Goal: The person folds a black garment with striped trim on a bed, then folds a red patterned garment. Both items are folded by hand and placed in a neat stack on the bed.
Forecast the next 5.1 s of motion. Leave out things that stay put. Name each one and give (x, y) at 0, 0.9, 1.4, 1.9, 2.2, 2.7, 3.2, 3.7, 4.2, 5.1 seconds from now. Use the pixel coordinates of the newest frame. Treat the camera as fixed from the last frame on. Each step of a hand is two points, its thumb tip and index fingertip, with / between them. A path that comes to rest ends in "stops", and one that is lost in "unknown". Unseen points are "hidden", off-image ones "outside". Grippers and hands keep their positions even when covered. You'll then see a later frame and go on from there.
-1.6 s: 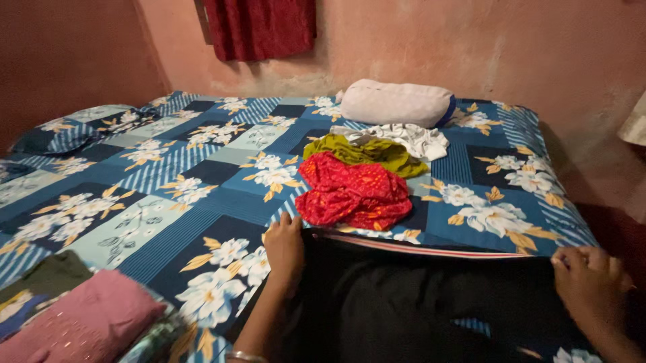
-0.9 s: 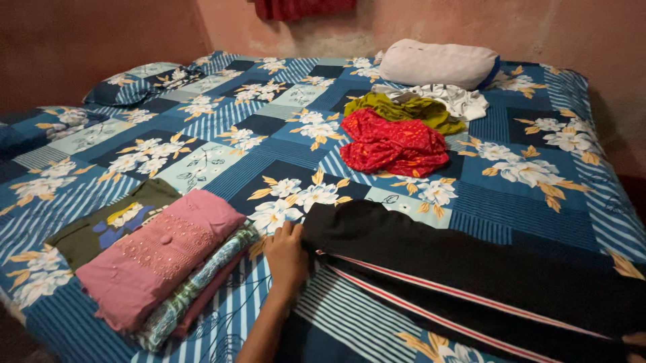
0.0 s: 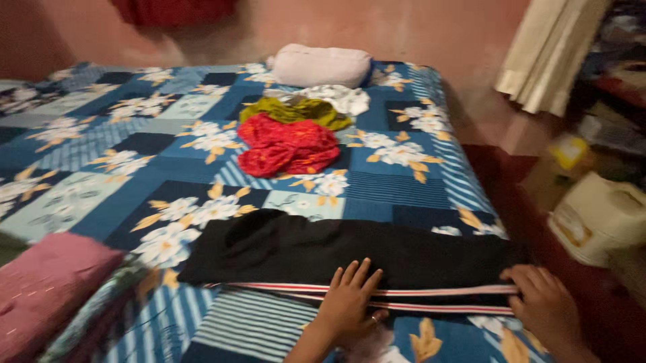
black pants with striped trim: (363, 257) (356, 270) (357, 267) (375, 276) (384, 275) (367, 270) (378, 273) (367, 263) (366, 262) (364, 269)
left hand: (384, 318)/(380, 270) (492, 321)/(488, 311) (464, 255)/(456, 250) (419, 247)/(413, 230) (404, 232)/(407, 226) (379, 223)/(377, 212) (397, 229)/(394, 207) (512, 319)/(499, 279) (515, 324)/(509, 310) (503, 310)/(492, 270)
right hand: (512, 297)/(508, 276) (559, 324)/(541, 314) (502, 263)/(499, 249) (494, 254)/(494, 247) (481, 257)/(483, 247) (485, 255)/(487, 243) (503, 276)/(508, 267) (525, 282)/(529, 269) (535, 321)/(527, 298) (509, 267)/(507, 254)

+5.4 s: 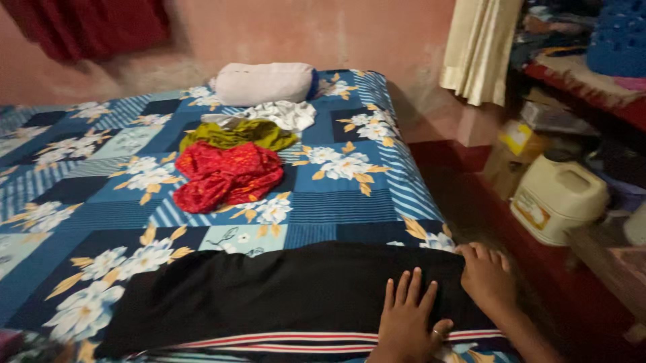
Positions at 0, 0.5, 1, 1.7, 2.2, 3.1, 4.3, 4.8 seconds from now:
black pants with striped trim: (308, 297) (321, 287) (306, 288) (291, 277) (280, 280) (298, 292) (306, 293) (310, 292)
left hand: (453, 320)/(433, 281) (339, 335)/(304, 289) (226, 280)/(219, 275) (134, 273)/(109, 289) (134, 287)/(112, 296) (217, 302)/(190, 277) (390, 295)/(371, 263) (398, 297)/(375, 265)
right hand: (463, 263)/(459, 248) (324, 274)/(331, 246) (255, 269)/(265, 245) (238, 305)/(240, 264) (233, 318)/(231, 276) (235, 322)/(234, 280) (396, 283)/(399, 260) (473, 322)/(494, 324)

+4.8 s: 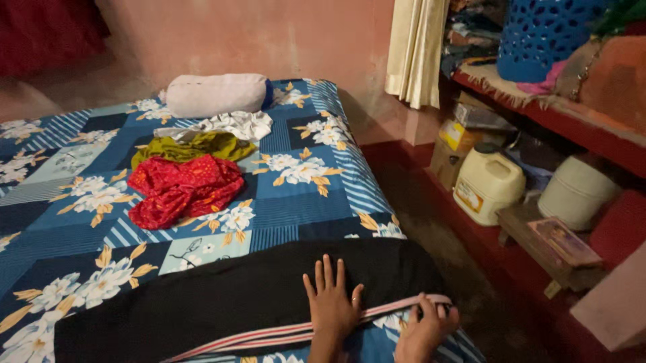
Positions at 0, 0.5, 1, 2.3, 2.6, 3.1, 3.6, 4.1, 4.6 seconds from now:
black pants with striped trim: (278, 294) (276, 298) (265, 296) (244, 304) (270, 295) (271, 287) (249, 301) (236, 300) (226, 300)
left hand: (359, 286)/(337, 260) (392, 291)/(381, 254) (290, 273)/(330, 258) (261, 248)/(259, 256) (270, 235)/(274, 228) (248, 243)/(214, 244) (168, 262)/(174, 266) (156, 304)/(161, 301) (164, 293)/(131, 294)
right hand: (425, 299)/(443, 298) (458, 273)/(442, 269) (334, 297)/(328, 289) (307, 296)/(325, 253) (343, 240)/(338, 234) (370, 250)/(359, 244) (358, 244)/(349, 235) (331, 221)/(314, 210) (292, 217)/(277, 212)

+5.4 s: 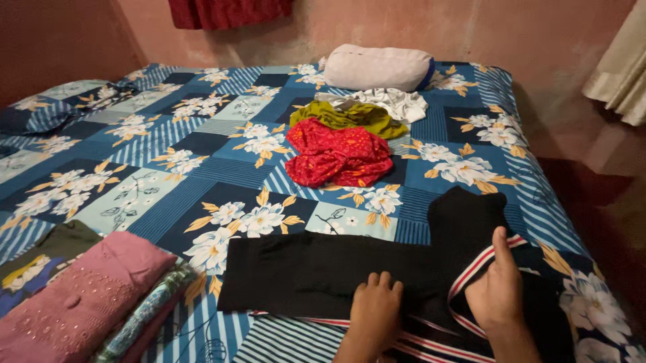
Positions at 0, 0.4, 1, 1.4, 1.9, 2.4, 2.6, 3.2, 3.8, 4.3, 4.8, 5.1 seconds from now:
black pants with striped trim: (404, 280) (396, 288) (388, 289) (392, 290) (387, 287) (388, 288) (389, 290) (379, 288) (379, 294) (368, 290) stops
left hand: (398, 310)/(397, 292) (325, 256)/(325, 253) (322, 255)/(289, 247) (317, 246)/(306, 245) (325, 262)/(298, 249) (321, 245)/(308, 243) (348, 269)/(329, 248) (502, 300)/(477, 289) (558, 303)/(535, 278) (564, 295)/(535, 285) (565, 291)/(552, 289) (570, 280)/(547, 267)
right hand: (503, 236)/(476, 222) (329, 297)/(343, 253) (427, 291)/(441, 265) (518, 308)/(556, 298) (517, 293)/(543, 262) (436, 317)/(433, 286) (463, 307)/(466, 294) (550, 301)/(563, 302) (524, 343)/(532, 322) (514, 347)/(571, 323) outside/(541, 343) outside/(535, 350)

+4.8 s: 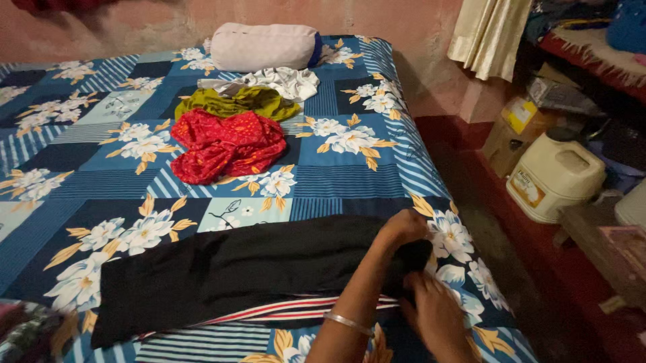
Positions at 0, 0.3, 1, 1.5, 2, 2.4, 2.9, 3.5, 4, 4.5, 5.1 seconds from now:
black pants with striped trim: (268, 274) (262, 279) (267, 278) (277, 271) (278, 272) (273, 275) (275, 275) (278, 275) (278, 270) (285, 268) (236, 275)
left hand: (430, 232)/(424, 232) (429, 222)/(416, 215) (396, 192)/(391, 186) (280, 241)/(266, 227) (262, 274)/(255, 278) (215, 268)/(189, 261) (203, 278)/(177, 248) (309, 289)/(281, 247) (356, 332)/(320, 263) (415, 310)/(392, 259) (245, 282)/(239, 267)
right hand: (403, 302)/(410, 281) (406, 307)/(407, 288) (406, 315)/(412, 300) (419, 321)/(412, 294) (392, 284)/(406, 290) (289, 284)/(295, 246) (307, 280)/(314, 245) (321, 263)/(332, 224) (378, 245)/(402, 216) (403, 245)/(417, 232) (228, 255)/(235, 236)

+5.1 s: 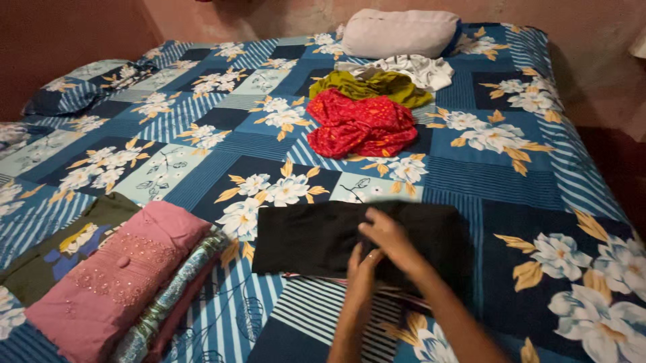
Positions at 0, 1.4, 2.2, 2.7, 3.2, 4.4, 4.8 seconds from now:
black pants with striped trim: (368, 247) (357, 247) (350, 246) (348, 247) (349, 246) (357, 244) (366, 249)
left hand: (383, 255)/(372, 241) (381, 240)/(380, 234) (440, 253)/(422, 245) (449, 235)/(451, 226) (431, 191)/(434, 179) (426, 257)/(386, 212) (408, 248)/(368, 212)
right hand: (363, 228)/(367, 212) (361, 282)/(369, 263) (353, 298)/(362, 268) (367, 290)/(366, 274) (368, 284)/(368, 271) (442, 223)/(442, 221) (443, 208)/(454, 206)

